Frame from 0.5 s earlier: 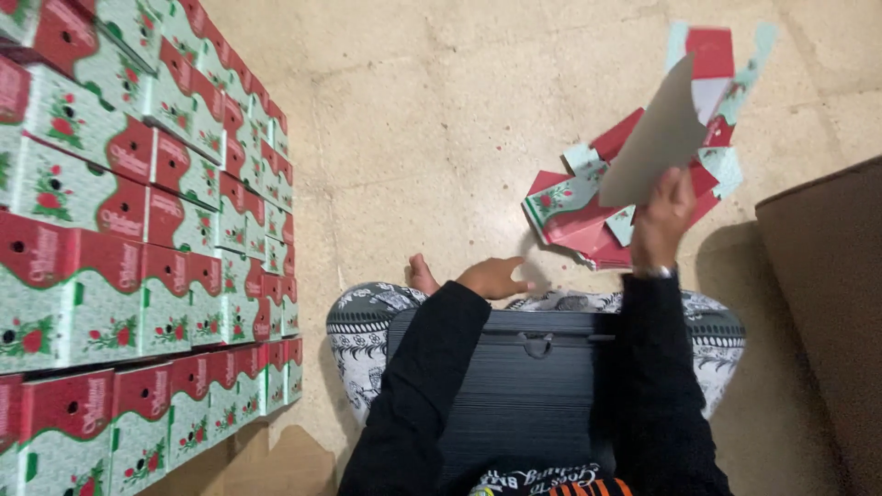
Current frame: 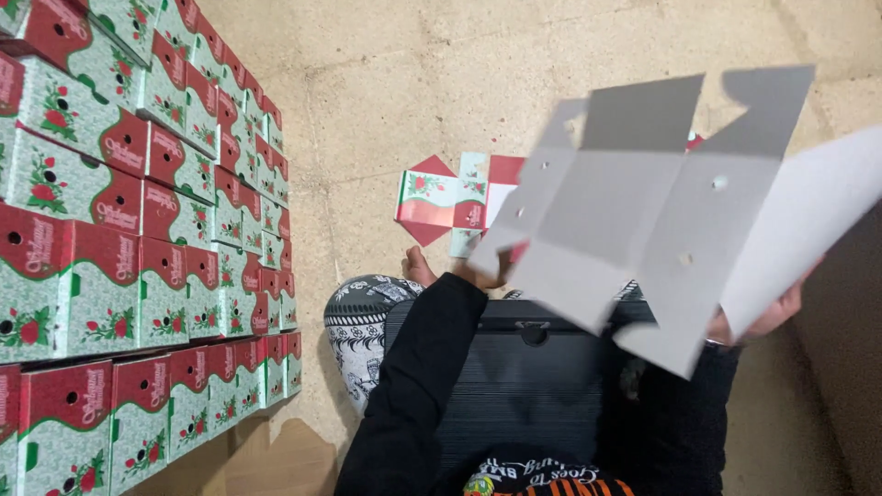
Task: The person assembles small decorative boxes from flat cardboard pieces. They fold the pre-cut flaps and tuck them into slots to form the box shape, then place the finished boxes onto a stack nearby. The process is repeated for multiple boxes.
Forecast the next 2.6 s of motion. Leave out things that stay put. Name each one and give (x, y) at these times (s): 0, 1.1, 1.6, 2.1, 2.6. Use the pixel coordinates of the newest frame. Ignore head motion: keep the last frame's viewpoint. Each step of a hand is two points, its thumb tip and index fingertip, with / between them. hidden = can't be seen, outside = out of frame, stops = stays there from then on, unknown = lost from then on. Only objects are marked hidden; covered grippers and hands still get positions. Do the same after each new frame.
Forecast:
large red and mint floral cardboard box blank: (675, 220) (713, 405) (691, 388) (703, 389) (748, 404)
small red and mint floral cardboard box blank: (475, 196) (516, 198) (519, 204) (508, 191) (696, 150)
left hand: (515, 250)/(536, 235) (545, 265)/(578, 215) (561, 260)/(568, 201) (544, 232)/(552, 197) (741, 135)/(721, 93)
right hand: (820, 259)/(793, 201) (787, 327)/(792, 348) (792, 328)/(773, 335) (794, 326)/(772, 331) (802, 319)/(795, 326)

